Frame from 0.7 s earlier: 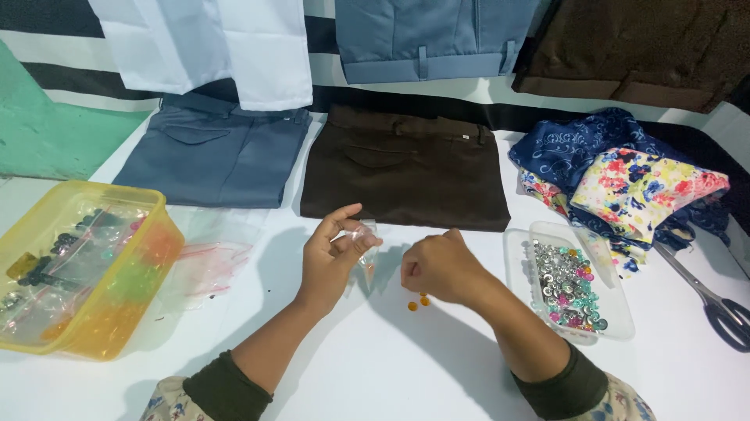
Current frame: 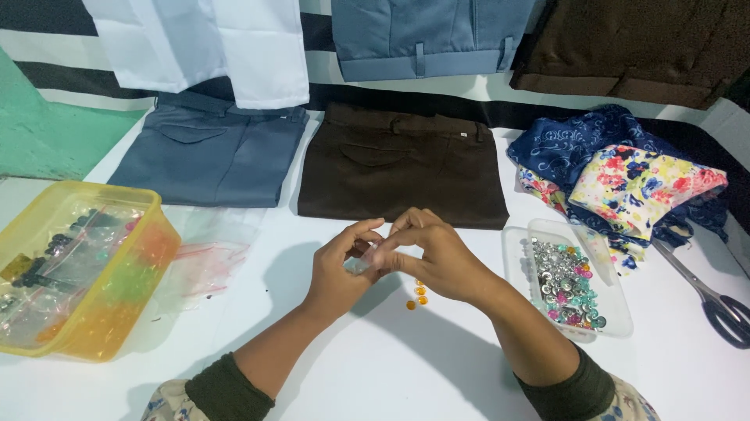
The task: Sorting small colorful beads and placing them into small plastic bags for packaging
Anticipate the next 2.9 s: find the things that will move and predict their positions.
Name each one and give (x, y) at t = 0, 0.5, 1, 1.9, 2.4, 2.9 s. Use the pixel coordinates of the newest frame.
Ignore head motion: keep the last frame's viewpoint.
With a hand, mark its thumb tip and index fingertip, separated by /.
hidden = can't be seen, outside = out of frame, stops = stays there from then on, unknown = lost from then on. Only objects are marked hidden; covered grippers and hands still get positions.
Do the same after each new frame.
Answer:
left hand: (392, 260)/(382, 222) (399, 285)/(390, 228) (385, 259)/(378, 225) (386, 259)/(373, 227) (383, 258)/(376, 226) (387, 264)/(384, 234)
right hand: (378, 263)/(379, 256) (395, 259)/(390, 253) (418, 305)/(413, 302) (419, 298)/(418, 300) (395, 300)/(393, 298) (388, 256)/(379, 244)

